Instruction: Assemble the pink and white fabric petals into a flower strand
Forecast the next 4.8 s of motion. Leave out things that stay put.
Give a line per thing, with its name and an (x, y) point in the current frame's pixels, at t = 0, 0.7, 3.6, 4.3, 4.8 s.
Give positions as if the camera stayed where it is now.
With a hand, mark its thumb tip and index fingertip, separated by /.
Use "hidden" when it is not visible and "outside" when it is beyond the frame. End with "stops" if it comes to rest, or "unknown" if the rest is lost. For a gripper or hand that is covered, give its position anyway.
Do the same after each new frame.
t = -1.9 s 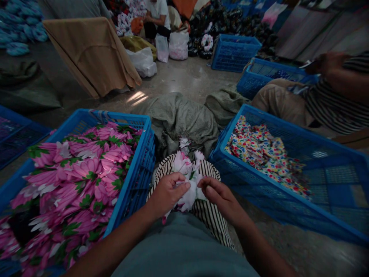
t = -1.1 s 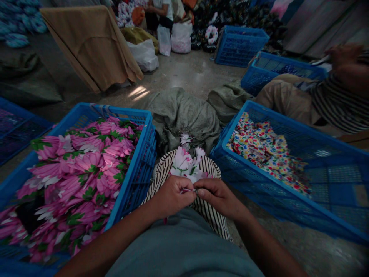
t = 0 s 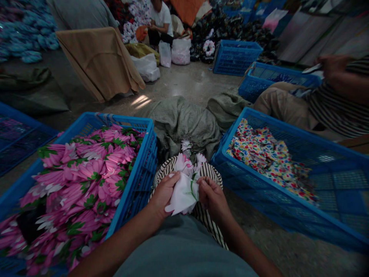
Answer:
pink and white fabric petal piece: hidden hidden (190, 195) (204, 189) (192, 195)
small pink-handled scissors: hidden hidden (206, 215) (216, 210) hidden
left hand: (183, 173)/(181, 175) (185, 179)/(184, 181) (101, 152)/(86, 145) (192, 187)/(191, 191) (190, 187)/(185, 183)
right hand: (201, 181)/(199, 185) (190, 182)/(192, 188) (203, 186)/(203, 193) (216, 183)/(214, 190) (204, 186)/(204, 187)

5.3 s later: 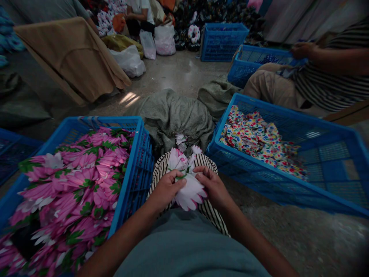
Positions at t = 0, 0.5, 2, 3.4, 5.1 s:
pink and white fabric petal piece: (190, 192) (187, 185) (187, 187) (183, 181) hidden
left hand: (186, 181)/(185, 178) (183, 174)/(180, 172) (180, 175)/(179, 177) (181, 172)/(183, 168) (106, 163)/(90, 155)
right hand: (198, 174)/(195, 174) (203, 175)/(196, 176) (198, 179)/(197, 171) (194, 180)/(194, 181) (204, 176)/(206, 172)

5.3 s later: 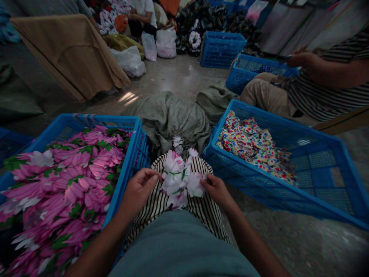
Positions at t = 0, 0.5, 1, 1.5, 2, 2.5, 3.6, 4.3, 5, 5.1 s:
pink and white fabric petal piece: (195, 185) (188, 182) (183, 183) (182, 177) (183, 196) (183, 194) (184, 194) (180, 186) (184, 184) (183, 189)
left hand: (159, 175)/(159, 176) (184, 175)/(187, 171) (178, 172)/(182, 171) (174, 169)/(181, 167) (182, 193)/(180, 165) (182, 178)/(181, 178) (181, 179)/(180, 177) (175, 173)/(180, 171) (191, 191)/(192, 182) (189, 187)/(190, 183)
right hand: (201, 181)/(205, 187) (196, 197)/(195, 198) (208, 178)/(205, 185) (194, 191)/(196, 175) (194, 182)/(196, 187) (195, 185)/(189, 182) (202, 175)/(195, 177) (188, 188)/(184, 183) (188, 190)/(188, 193) (189, 190)/(188, 194)

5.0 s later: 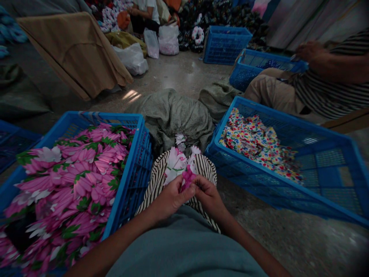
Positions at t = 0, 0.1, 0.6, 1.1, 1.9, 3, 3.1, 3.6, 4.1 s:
pink and white fabric petal piece: (187, 180) (186, 185) (175, 191) hidden hidden hidden hidden hidden hidden
left hand: (194, 187)/(194, 178) (192, 183)/(193, 180) (166, 173)/(168, 196) (104, 159)/(104, 164) (186, 172)/(186, 176) stops
right hand: (191, 186)/(191, 189) (192, 186)/(191, 190) (197, 203)/(194, 203) (194, 170)/(192, 166) (206, 165)/(198, 171) (204, 173)/(197, 169) (204, 173)/(197, 169) (203, 174)/(196, 173) (204, 175)/(198, 172)

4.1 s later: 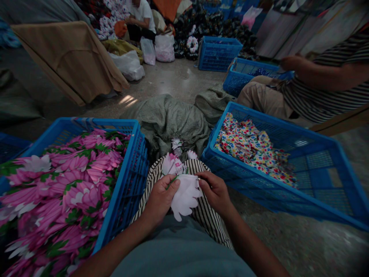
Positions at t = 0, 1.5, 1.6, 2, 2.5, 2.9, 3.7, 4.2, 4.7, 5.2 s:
pink and white fabric petal piece: (184, 195) (178, 187) (178, 188) (170, 190) hidden hidden hidden hidden hidden hidden
pink and white fabric petal piece: hidden hidden hidden hidden hidden hidden (185, 189) (184, 194) (183, 195) (183, 198)
small pink-handled scissors: hidden (199, 190) (202, 189) (192, 198) (207, 182) (211, 184) hidden hidden hidden hidden
left hand: (180, 181)/(182, 180) (179, 179)/(181, 181) (176, 178)/(176, 180) (160, 170)/(169, 186) (102, 174)/(96, 172) (189, 180)/(188, 181) (185, 181)/(185, 180) (188, 184)/(188, 189) (187, 184)/(186, 189) (190, 187)/(187, 195)
right hand: (199, 181)/(193, 178) (190, 188)/(189, 194) (193, 188)/(192, 193) (183, 202)/(183, 207) (199, 178)/(200, 185) (207, 177)/(207, 183) (194, 182)/(196, 183) (192, 187)/(188, 183) (194, 191)/(189, 185) (193, 190)/(189, 189)

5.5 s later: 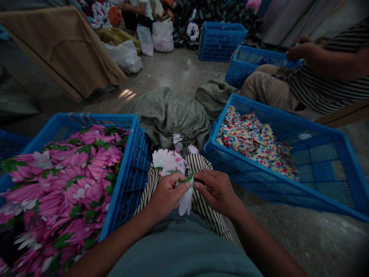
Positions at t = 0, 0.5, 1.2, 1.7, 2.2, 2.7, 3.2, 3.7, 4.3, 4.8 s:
pink and white fabric petal piece: (184, 195) (185, 197) (190, 192) (194, 181) (184, 189) (186, 190) (186, 196) (187, 198) (186, 195) (188, 199)
left hand: (191, 182)/(188, 190) (192, 186)/(187, 194) (188, 178)/(188, 176) (181, 173)/(178, 171) (182, 179)/(183, 174) (183, 177)/(183, 173) (185, 183)/(184, 178) (187, 184)/(186, 180) (186, 181)/(186, 176) (185, 184)/(184, 178)
right hand: (194, 185)/(191, 182) (194, 187)/(193, 186) (203, 181)/(195, 179) (200, 191)/(200, 192) (197, 190)/(196, 191) (206, 180)/(198, 182) (203, 184)/(196, 181) (206, 183)/(198, 181) (203, 188)/(200, 178) (205, 190)/(202, 179)

